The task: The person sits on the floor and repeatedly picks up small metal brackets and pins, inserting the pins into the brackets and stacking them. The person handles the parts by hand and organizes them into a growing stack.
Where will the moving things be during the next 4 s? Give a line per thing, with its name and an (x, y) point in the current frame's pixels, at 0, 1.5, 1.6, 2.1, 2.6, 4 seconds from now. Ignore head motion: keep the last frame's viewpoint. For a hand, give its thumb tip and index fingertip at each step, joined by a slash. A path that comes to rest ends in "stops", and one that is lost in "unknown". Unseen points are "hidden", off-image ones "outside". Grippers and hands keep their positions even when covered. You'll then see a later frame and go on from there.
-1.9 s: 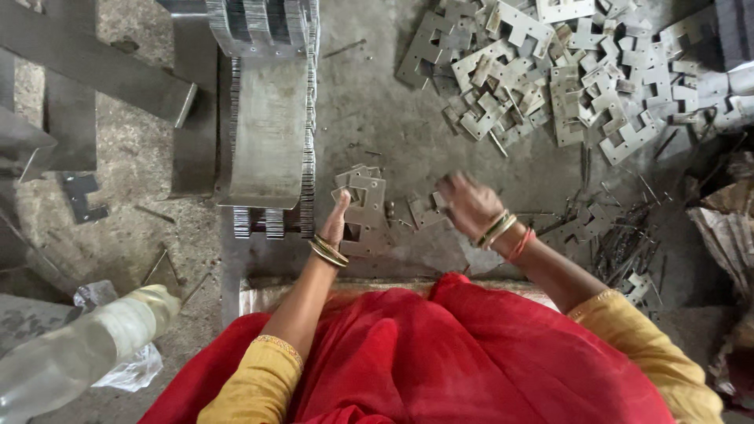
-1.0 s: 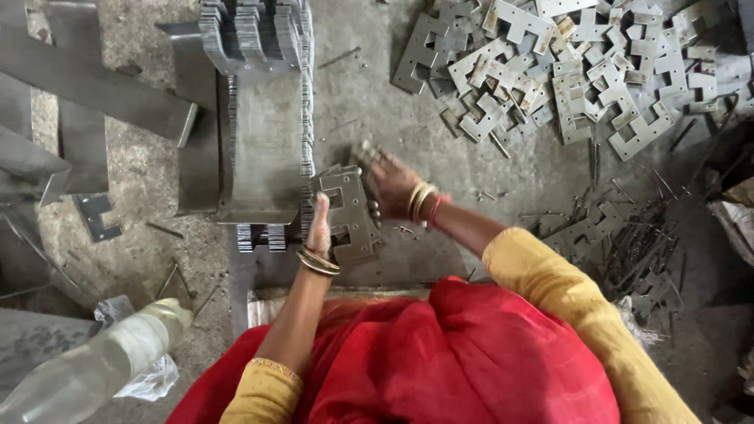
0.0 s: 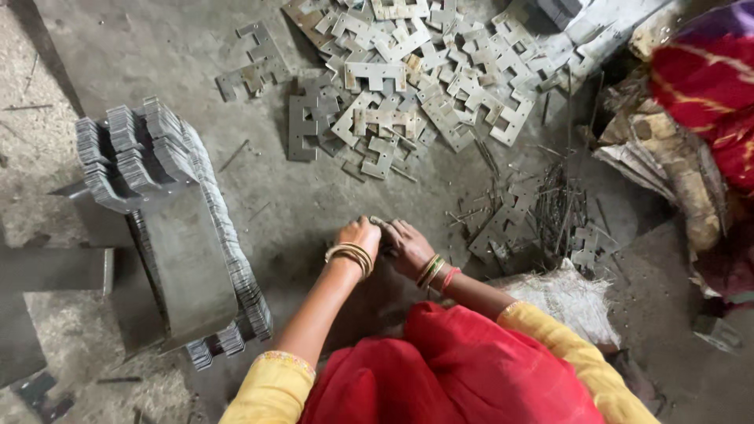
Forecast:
small stack of notched metal brackets: (379, 236) (316, 202) (268, 186) (154, 202) (153, 199) (129, 219)
long hooked metal rod: hidden hidden hidden (610, 140) (542, 110) (478, 110)
heap of loose metal brackets: (412, 82) (412, 82) (412, 82) (412, 82) (412, 82) (367, 81)
left hand: (368, 240)/(368, 234) (318, 227)/(290, 195) (270, 215)/(240, 182) (171, 230)/(140, 205) (176, 235)/(139, 196) (211, 352)/(202, 300)
right hand: (383, 253)/(374, 217) (510, 189)/(535, 183) (536, 191)/(561, 186) (584, 196)/(595, 194) (514, 147)/(517, 144) (459, 168)/(473, 146)

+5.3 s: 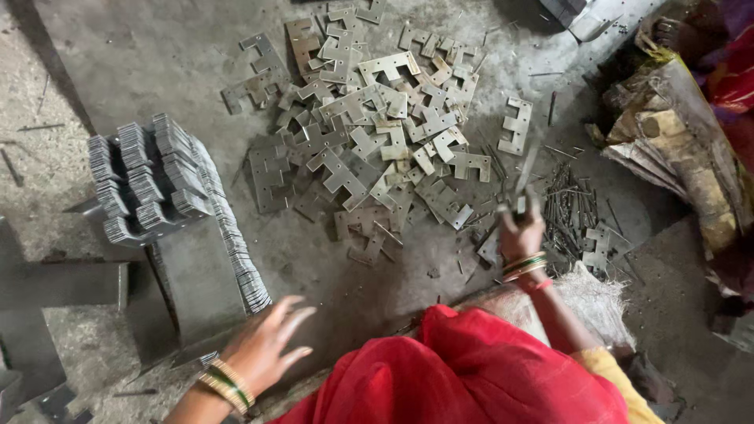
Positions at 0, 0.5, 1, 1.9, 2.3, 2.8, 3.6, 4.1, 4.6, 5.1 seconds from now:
long hooked metal rod: (529, 163) (568, 123) stops
small stack of notched metal brackets: hidden hidden (332, 175) (375, 219) (386, 227) (379, 229) (382, 232) (377, 230) (389, 230) (386, 222)
shiny notched metal bracket: (448, 205) (448, 205) (448, 205) (448, 205) (448, 205) (433, 207) (410, 202) hidden hidden hidden
pale E-shaped metal bracket: (516, 126) (516, 126) (516, 126) (516, 126) (516, 126) (516, 126) (516, 126) (516, 126) (519, 123) (483, 145)
left hand: (307, 349)/(311, 304) (368, 226)/(353, 215) (351, 186)/(317, 185) (386, 223)/(378, 209) (382, 218)/(380, 209) (347, 209)/(371, 202) (370, 222)/(381, 213) (363, 214)/(383, 213) (374, 211)/(387, 209) (375, 204)/(380, 201)
right hand: (501, 205)/(516, 185) (476, 175)/(460, 151) (465, 161)/(454, 161) (474, 185)/(475, 162) (454, 199)/(453, 187) (443, 205)/(452, 186) (444, 200)/(433, 182) (462, 172)/(455, 168) (502, 133)/(520, 126) (479, 147)/(482, 142)

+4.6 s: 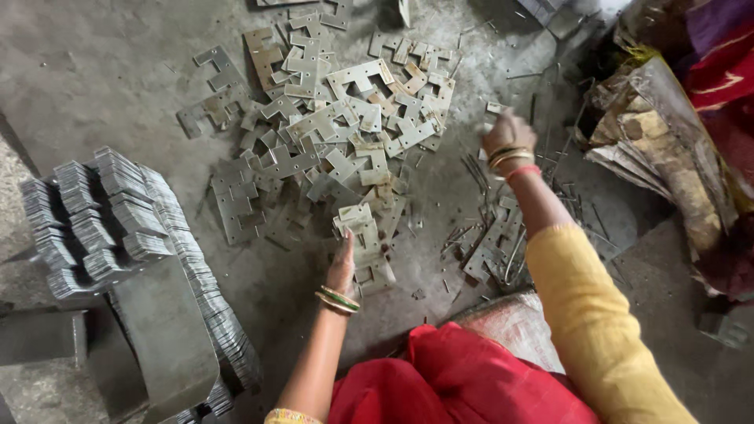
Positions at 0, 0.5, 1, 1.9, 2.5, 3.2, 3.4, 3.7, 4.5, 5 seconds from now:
small stack of notched metal brackets: (364, 247) (359, 239) (342, 248) (321, 261) (318, 265) (315, 275) (313, 280) (308, 278) (289, 301) (288, 301)
pale E-shaped metal bracket: (494, 124) (455, 153) hidden hidden hidden hidden hidden hidden hidden hidden
notched metal bracket: hidden hidden hidden (377, 157) (330, 195) hidden hidden hidden hidden hidden
notched metal bracket: hidden hidden hidden hidden hidden (341, 194) (336, 210) (327, 219) hidden hidden
left hand: (345, 230)/(361, 224) (345, 222)/(353, 216) (335, 236)/(335, 224) (293, 247)/(321, 239) (275, 250)/(314, 237) (304, 266)/(316, 253) (301, 269)/(311, 254) (296, 266)/(307, 255) (258, 289)/(289, 273) (240, 298)/(284, 274)
right hand: (477, 133)/(495, 124) (452, 153)/(455, 146) (413, 151)/(409, 130) (378, 161)/(396, 153) (368, 200)/(359, 181) (365, 212)/(357, 186) (365, 217)/(349, 192) (359, 232)/(343, 214) (323, 210)/(317, 193) (352, 246)/(334, 223)

